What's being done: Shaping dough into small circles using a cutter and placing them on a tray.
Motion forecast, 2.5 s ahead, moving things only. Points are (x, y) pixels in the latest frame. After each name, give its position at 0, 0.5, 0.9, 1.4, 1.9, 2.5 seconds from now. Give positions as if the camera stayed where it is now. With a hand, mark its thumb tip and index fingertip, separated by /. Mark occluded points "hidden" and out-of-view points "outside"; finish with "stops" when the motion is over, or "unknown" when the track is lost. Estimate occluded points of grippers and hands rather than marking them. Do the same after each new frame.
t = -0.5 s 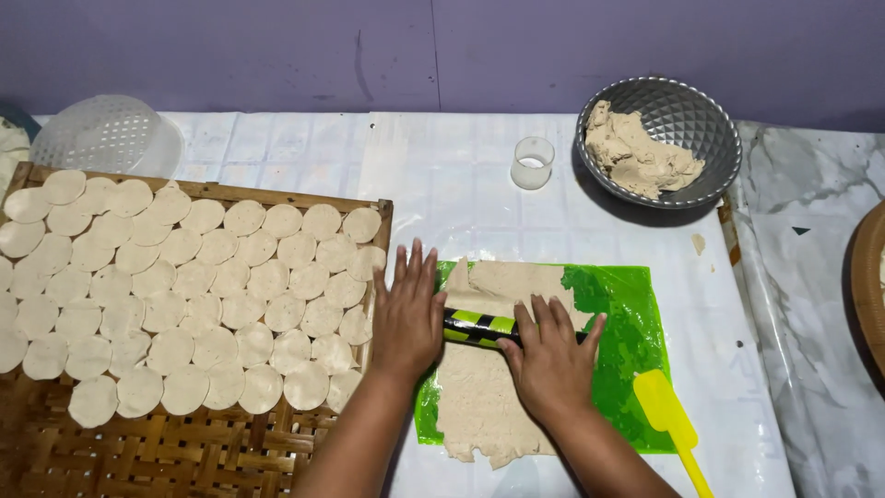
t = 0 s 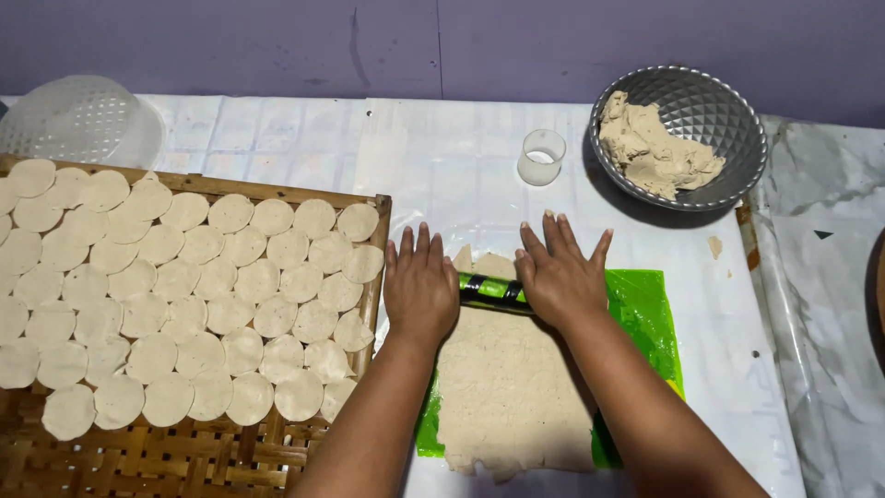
green and black striped rolling pin: (501, 292) (490, 262) (491, 231) (513, 287) (498, 233) (487, 341)
left hand: (446, 260)/(433, 235) (447, 210)/(425, 181) (409, 208)/(392, 176) (465, 278)/(447, 242) (445, 184)/(424, 159) (409, 241)/(377, 211)
right hand: (522, 254)/(527, 225) (522, 242)/(539, 223) (539, 281)/(535, 237) (532, 287)/(546, 252) (522, 202)/(538, 204) (536, 361)/(534, 308)

